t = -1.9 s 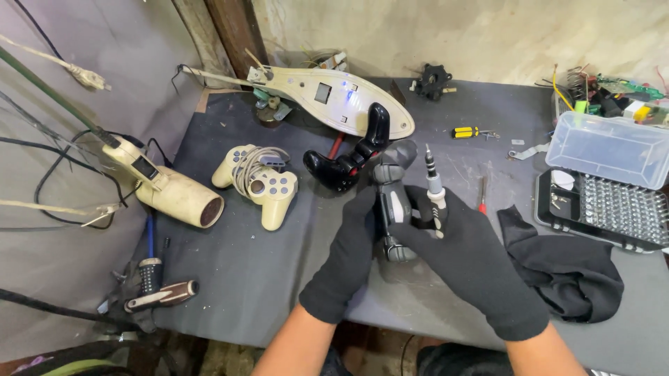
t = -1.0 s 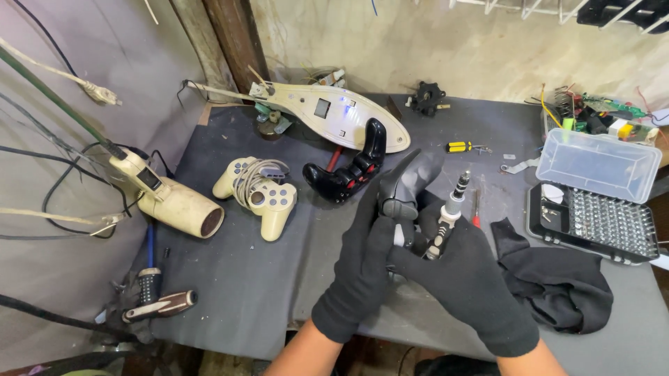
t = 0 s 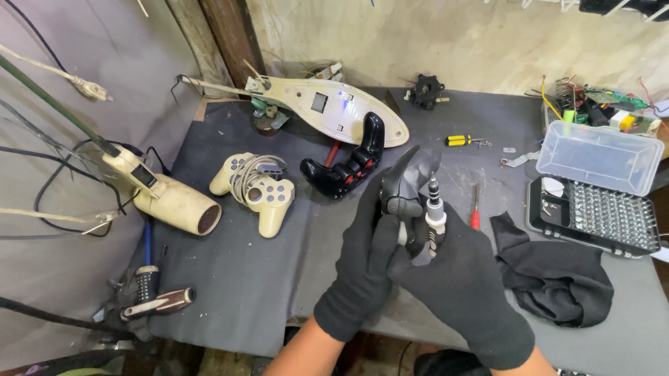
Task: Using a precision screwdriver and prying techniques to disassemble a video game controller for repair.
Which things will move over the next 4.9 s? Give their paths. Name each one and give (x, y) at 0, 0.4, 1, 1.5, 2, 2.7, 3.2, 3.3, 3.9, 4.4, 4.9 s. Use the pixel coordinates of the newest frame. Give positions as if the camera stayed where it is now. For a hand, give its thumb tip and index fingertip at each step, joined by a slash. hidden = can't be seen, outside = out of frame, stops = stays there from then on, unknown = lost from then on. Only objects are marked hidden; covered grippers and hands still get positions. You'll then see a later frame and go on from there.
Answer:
dark gray game controller body: (403, 204) (405, 204) (372, 238) (372, 231) (343, 201) (356, 210) (361, 211) (359, 212) (365, 211) (367, 208) (371, 216)
gray controller back shell: (416, 196) (417, 198) (389, 238) (387, 231) (355, 199) (367, 208) (370, 210) (369, 211) (375, 211) (378, 207) (384, 213)
gray and white precision screwdriver: (435, 214) (435, 212) (500, 204) (506, 202) (434, 220) (412, 239) (379, 253) (378, 252) (367, 258) (361, 268) (445, 213)
left hand: (388, 214)/(387, 175) (393, 210)/(393, 174) (346, 200)/(389, 205) (343, 194)/(396, 203) (307, 178)/(354, 180) (327, 181)/(358, 179) (341, 186)/(377, 180) (342, 186)/(377, 179) (348, 188)/(365, 183) (365, 217)/(354, 181) (365, 198)/(381, 182)
right hand: (407, 245)/(402, 211) (418, 247)/(423, 233) (441, 216)/(466, 234) (444, 211)/(465, 230) (385, 264)/(388, 221) (399, 266)/(390, 230) (386, 275)/(377, 239) (384, 273)/(377, 239) (378, 274)/(377, 245) (376, 288)/(377, 250) (412, 219)/(418, 228)

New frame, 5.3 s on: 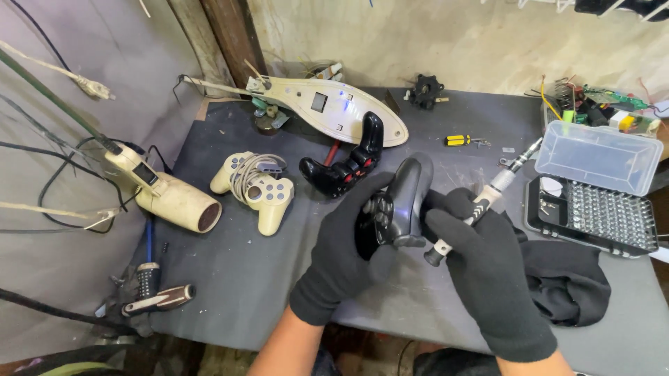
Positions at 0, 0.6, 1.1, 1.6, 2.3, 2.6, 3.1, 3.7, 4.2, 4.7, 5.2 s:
dark gray game controller body: (395, 209) (399, 220) (397, 226) (392, 222) (376, 225) (379, 227) (385, 226) (379, 225) (384, 226) (381, 220) (394, 223)
gray controller back shell: (417, 204) (418, 213) (417, 219) (407, 217) (398, 219) (398, 222) (402, 222) (400, 223) (400, 224) (405, 219) (415, 219)
gray and white precision screwdriver: (486, 198) (486, 194) (481, 197) (466, 193) (453, 201) (451, 202) (452, 204) (453, 207) (451, 210) (459, 202) (482, 198)
left hand: (392, 246)/(386, 178) (403, 263)/(392, 175) (415, 247)/(404, 181) (397, 233)/(398, 179) (377, 244)/(390, 196) (381, 246)/(388, 198) (391, 245)/(394, 211) (394, 244)/(377, 220) (387, 248)/(370, 247) (399, 228)/(379, 202) (378, 197)/(374, 251)
right hand: (432, 216)/(460, 229) (427, 236)/(462, 232) (419, 228)/(453, 226) (414, 223)/(445, 225) (398, 225)/(443, 235) (401, 233)/(440, 239) (409, 241)/(440, 240) (415, 245)/(447, 243) (407, 243)/(434, 244) (418, 238)/(450, 237) (428, 227)/(464, 226)

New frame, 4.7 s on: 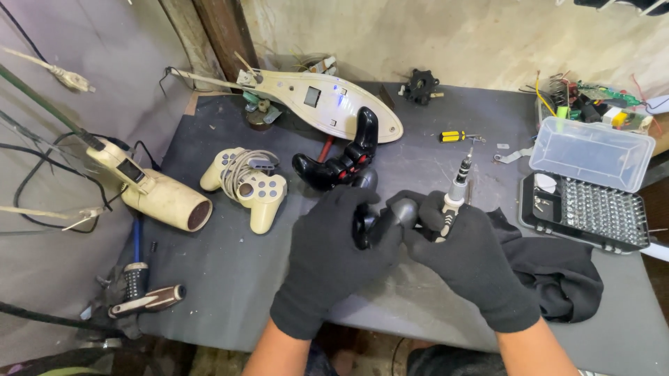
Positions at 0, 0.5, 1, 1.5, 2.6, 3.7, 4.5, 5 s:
dark gray game controller body: (376, 217) (389, 220) (364, 207) (350, 202) (359, 202) (382, 221) (393, 240) (392, 229)
gray controller back shell: (400, 216) (410, 216) (383, 210) (367, 207) (375, 202) (410, 223) (431, 241) (426, 230)
gray and white precision screwdriver: (455, 198) (478, 194) (461, 219) (439, 204) (438, 184) (447, 198) stops
left hand: (395, 225)/(374, 199) (373, 194)/(369, 248) (375, 195)/(377, 198) (365, 198)/(352, 183) (383, 207)/(357, 181) (398, 221)/(353, 158) (412, 242)/(386, 179) (425, 225)/(376, 167)
right hand: (414, 235)/(446, 234) (423, 224)/(460, 222) (410, 255)/(445, 248) (396, 228)/(435, 240) (439, 189)/(433, 193) (423, 212)/(400, 178) (435, 209)/(409, 178) (424, 193)/(413, 177)

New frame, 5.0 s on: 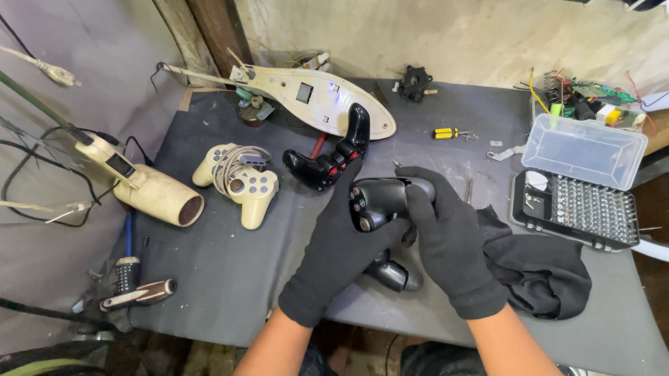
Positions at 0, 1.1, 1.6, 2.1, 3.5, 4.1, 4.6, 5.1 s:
dark gray game controller body: (378, 225) (366, 228) (367, 232) (363, 227) (344, 231) (337, 231) (290, 219) (301, 228)
gray controller back shell: (412, 226) (398, 225) (390, 232) (392, 229) (370, 233) (359, 231) (309, 215) (333, 212)
left hand: (410, 220)/(364, 163) (369, 194)/(361, 177) (369, 197)/(365, 175) (365, 213)/(353, 171) (345, 207)/(350, 183) (328, 210)/(343, 202) (295, 197)/(305, 170) (283, 199)/(291, 170)
right hand: (410, 188)/(401, 173) (412, 194)/(406, 167) (353, 231)/(366, 180) (370, 226)/(373, 176) (365, 237)/(371, 221) (356, 261)/(374, 184) (333, 273)/(365, 205) (360, 239)/(370, 204)

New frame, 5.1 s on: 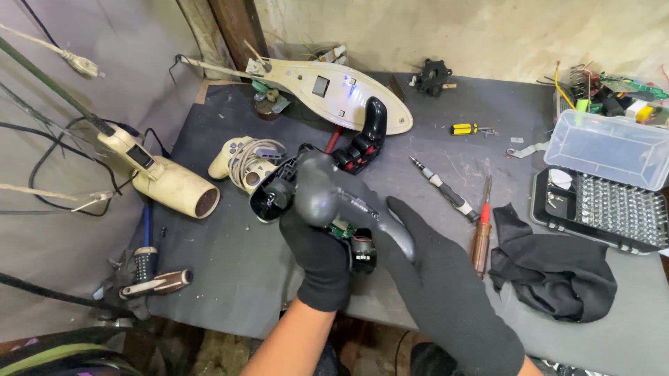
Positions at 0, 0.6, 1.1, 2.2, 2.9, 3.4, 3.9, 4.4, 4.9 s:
dark gray game controller body: (319, 221) (340, 211) (341, 208) (344, 218) (344, 218) (353, 220) (350, 222) (347, 216) (365, 206)
gray controller back shell: (353, 206) (424, 160) (434, 159) (475, 168) (452, 208) (449, 204) (450, 195) stops
left hand: (302, 192)/(309, 163) (318, 183)/(349, 172) (314, 181)/(350, 176) (351, 201)/(365, 183) (342, 204)/(366, 186) (355, 203)/(377, 186) (345, 210)/(357, 175) (339, 200)/(354, 165) (376, 198)/(375, 163)
right hand: (380, 234)/(390, 199) (436, 194)/(444, 240) (420, 212)/(424, 235) (476, 212)/(478, 221) (474, 237)/(473, 230) (473, 217)/(461, 184) (407, 221)/(396, 193) (376, 239)/(371, 208) (408, 215)/(409, 181)

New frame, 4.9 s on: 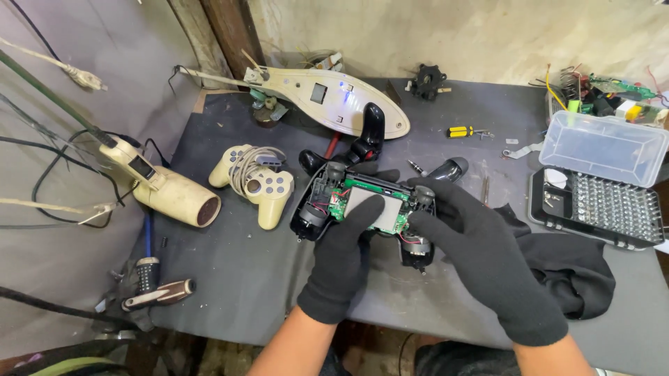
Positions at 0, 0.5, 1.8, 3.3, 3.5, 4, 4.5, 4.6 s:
dark gray game controller body: (368, 211) (365, 210) (416, 214) (456, 229) (456, 232) (445, 236) (426, 239) (419, 239)
left hand: (379, 202)/(377, 168) (369, 203)/(363, 167) (336, 170)/(406, 173) (450, 234)/(452, 198) (444, 234)/(453, 202) (424, 233)/(444, 229) (407, 236)/(428, 229) (401, 236)/(419, 228)
right hand: (410, 218)/(410, 185) (437, 212)/(427, 178) (478, 193)/(449, 197) (474, 244)/(502, 172) (481, 249)/(484, 173) (459, 251)/(454, 206) (451, 254)/(435, 211) (441, 254)/(429, 224)

